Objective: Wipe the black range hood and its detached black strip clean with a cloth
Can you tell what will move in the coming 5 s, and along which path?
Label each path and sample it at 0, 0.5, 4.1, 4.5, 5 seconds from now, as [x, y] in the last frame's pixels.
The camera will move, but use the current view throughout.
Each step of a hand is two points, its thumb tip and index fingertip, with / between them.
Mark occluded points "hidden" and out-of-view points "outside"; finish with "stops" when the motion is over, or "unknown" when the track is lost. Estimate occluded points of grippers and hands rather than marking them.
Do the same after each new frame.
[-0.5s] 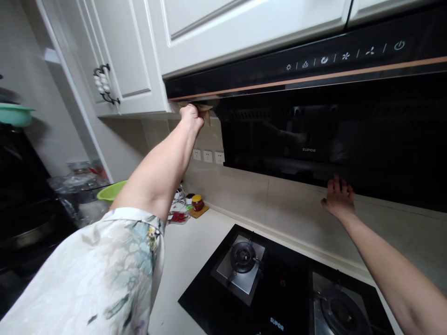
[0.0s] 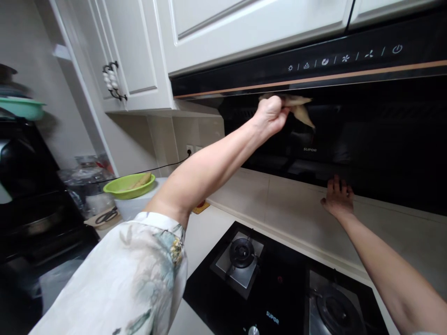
beige cleaning cloth: [298, 108] [224, 108] [320, 110] [395, 108] outside
left hand: [273, 102]/[286, 93] [214, 91]/[210, 87] [299, 78]/[309, 88] [372, 74]/[383, 81] outside
right hand: [325, 198]/[330, 179] [325, 197]/[330, 179] [327, 202]/[327, 181] [356, 225]/[348, 203] [440, 232]/[440, 202]

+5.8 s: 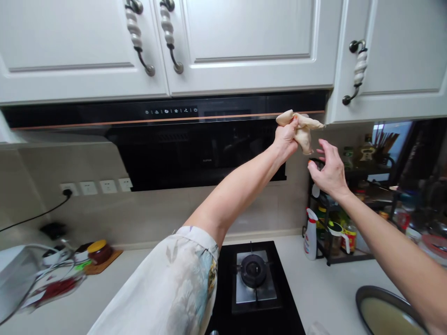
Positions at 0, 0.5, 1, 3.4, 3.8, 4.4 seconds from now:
beige cleaning cloth: [302, 128] [327, 125] [300, 112] [301, 103] [321, 115] [278, 112]
left hand: [296, 110]/[296, 116] [333, 121]/[334, 119] [221, 164]/[228, 160] unknown
right hand: [310, 162]/[317, 138] [317, 142]/[318, 126] [304, 102]/[303, 96] [298, 112]/[297, 110] [314, 114]/[319, 105] [271, 120]/[275, 118]

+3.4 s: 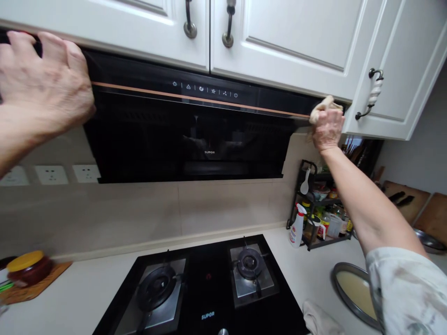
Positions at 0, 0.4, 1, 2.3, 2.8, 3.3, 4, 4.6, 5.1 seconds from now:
beige cleaning cloth: [322, 111] [336, 125] [306, 115] [196, 100] [175, 102] [55, 78] outside [188, 123] hidden
right hand: [318, 119]/[315, 117] [331, 123]/[334, 116] [300, 121]/[298, 120] [199, 104]/[201, 84] [179, 108]/[176, 87] [58, 85]/[45, 56] outside [197, 128]/[179, 118] unknown

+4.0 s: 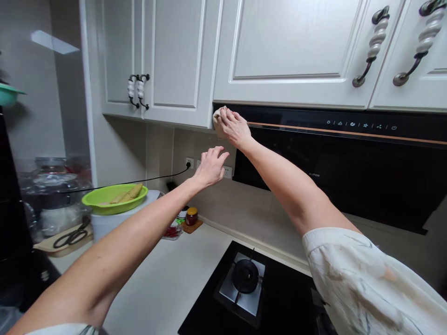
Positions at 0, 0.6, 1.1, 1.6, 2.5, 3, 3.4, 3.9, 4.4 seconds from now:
beige cleaning cloth: [219, 120] [317, 147] hidden hidden [373, 163] [303, 145] [363, 155] [393, 170] [425, 186]
left hand: [220, 167]/[230, 155] [278, 137]/[280, 108] [278, 135]/[279, 104] [264, 139]/[270, 102] [264, 142]/[269, 103] [267, 143]/[268, 104] [265, 142]/[267, 104] [269, 143]/[267, 104] [277, 140]/[270, 105]
right hand: [225, 124]/[217, 118] [325, 152]/[309, 143] unknown

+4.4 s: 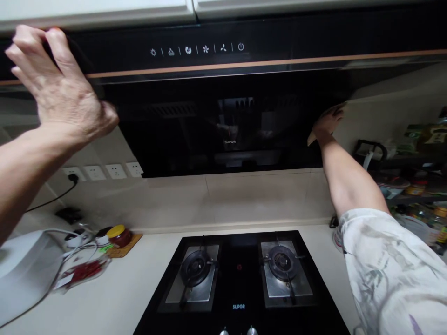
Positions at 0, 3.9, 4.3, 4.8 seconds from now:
beige cleaning cloth: [323, 127] [223, 158] [186, 161] [260, 159]
left hand: [130, 109]/[56, 35] [118, 114]/[42, 31] [103, 112]/[42, 28] [126, 91]/[54, 28]
right hand: [330, 116]/[336, 109] [213, 163]/[207, 153] [189, 169]/[177, 164] [248, 158]/[252, 150]

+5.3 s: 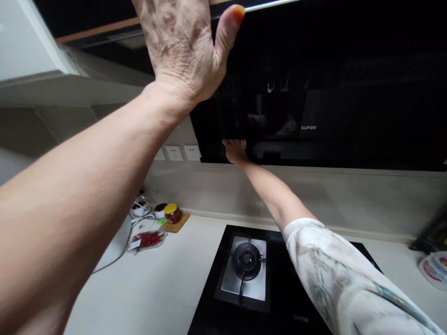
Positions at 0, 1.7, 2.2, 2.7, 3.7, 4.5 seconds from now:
beige cleaning cloth: [233, 143] hidden [396, 155] [415, 154] outside hidden

